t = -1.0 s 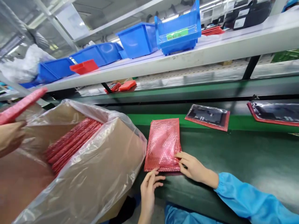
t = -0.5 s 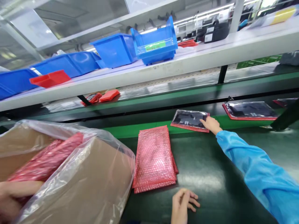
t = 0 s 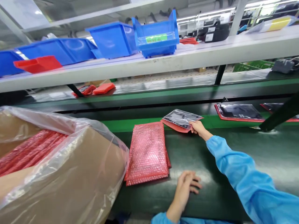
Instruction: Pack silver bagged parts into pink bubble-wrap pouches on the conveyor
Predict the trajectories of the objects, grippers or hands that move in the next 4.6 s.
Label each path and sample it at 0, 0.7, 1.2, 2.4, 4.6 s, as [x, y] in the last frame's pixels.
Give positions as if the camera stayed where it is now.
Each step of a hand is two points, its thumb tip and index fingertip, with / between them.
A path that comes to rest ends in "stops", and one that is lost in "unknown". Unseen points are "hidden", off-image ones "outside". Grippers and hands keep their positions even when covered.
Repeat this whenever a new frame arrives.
silver bagged part: [182, 118] [196, 150] [222, 163] [204, 179] [169, 213]
pink bubble-wrap pouch: [178, 127] [170, 150] [163, 139] [162, 140] [169, 157]
left hand: [200, 176]/[204, 180] [164, 152]/[165, 154] [160, 153]/[146, 146] [160, 167]/[163, 161] [159, 175]/[161, 175]
right hand: [196, 118]/[197, 122] [211, 157]/[211, 164] [236, 182]/[239, 185] [218, 186]/[220, 190] [189, 177]/[184, 181]

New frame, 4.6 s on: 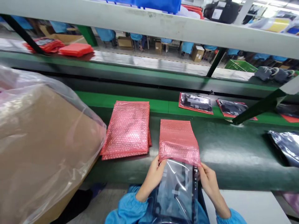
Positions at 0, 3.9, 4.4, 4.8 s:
pink bubble-wrap pouch: [178, 142] [129, 127] stops
silver bagged part: [196, 102] [220, 157] [223, 165] [225, 170]
pink bubble-wrap pouch: [195, 110] [182, 134] [174, 139] [178, 135]
left hand: [167, 156]/[168, 157] [172, 146]/[174, 139] [183, 155]/[181, 151] [171, 154]/[178, 150]
right hand: [196, 162]/[190, 165] [241, 173]/[241, 176] unknown

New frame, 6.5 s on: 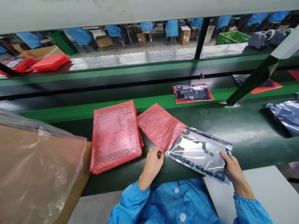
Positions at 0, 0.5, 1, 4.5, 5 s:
silver bagged part: [200, 153] [204, 150] [190, 159] hidden hidden
pink bubble-wrap pouch: [161, 126] [164, 128] [162, 123] [112, 136] [112, 136]
silver bagged part: [192, 93] [192, 93] [192, 93] [164, 95] [157, 99]
pink bubble-wrap pouch: [194, 100] [194, 100] [194, 100] [164, 103] [156, 106]
left hand: [161, 153]/[163, 155] [170, 156]/[174, 159] [166, 144]/[164, 139] [106, 169]/[111, 167] unknown
right hand: [219, 151]/[221, 159] [219, 149]/[219, 155] [209, 168]/[204, 167] [163, 109]/[166, 107] [163, 101]/[168, 105]

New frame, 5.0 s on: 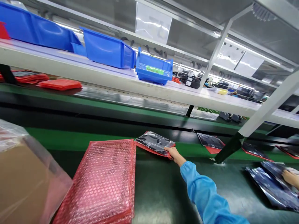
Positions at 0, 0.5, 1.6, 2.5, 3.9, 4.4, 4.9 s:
silver bagged part: [156, 142] [176, 200] [242, 217] outside outside outside outside
pink bubble-wrap pouch: [153, 150] [161, 207] [183, 198] [164, 190] [167, 176] [164, 177] [165, 175]

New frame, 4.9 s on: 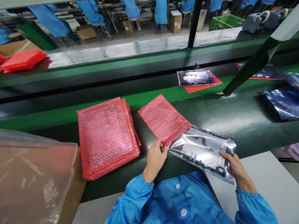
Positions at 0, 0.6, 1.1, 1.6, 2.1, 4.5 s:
silver bagged part: [204, 152] [204, 144] [188, 156] [175, 186] [177, 192] hidden
pink bubble-wrap pouch: [164, 119] [163, 121] [163, 119] [166, 131] [171, 141] [108, 142]
left hand: [164, 146]/[165, 142] [172, 149]/[173, 153] [163, 143]/[162, 138] [157, 152]/[159, 146] [154, 170]/[160, 170] [92, 191]/[106, 173]
right hand: [217, 152]/[219, 154] [216, 145]/[216, 146] [207, 162]/[199, 162] [187, 146]/[185, 150] [194, 169]/[196, 177] [139, 154]/[141, 154]

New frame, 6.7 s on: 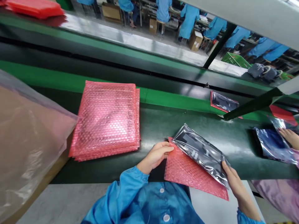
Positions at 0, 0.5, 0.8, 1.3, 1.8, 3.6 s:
silver bagged part: [202, 152] [225, 156] [221, 157] [219, 156] [224, 158] [213, 166]
pink bubble-wrap pouch: [192, 173] [173, 148] [177, 152] [165, 142] [178, 162] [168, 123]
left hand: [176, 149]/[174, 148] [164, 127]/[159, 126] [166, 139]/[156, 119] [188, 175]/[183, 162] [179, 153]/[184, 146] [173, 146]/[173, 145]
right hand: [218, 161]/[219, 168] [242, 168]/[241, 170] [237, 171]/[235, 172] [234, 170]/[232, 170] [236, 175]/[238, 176] [232, 182]/[233, 184]

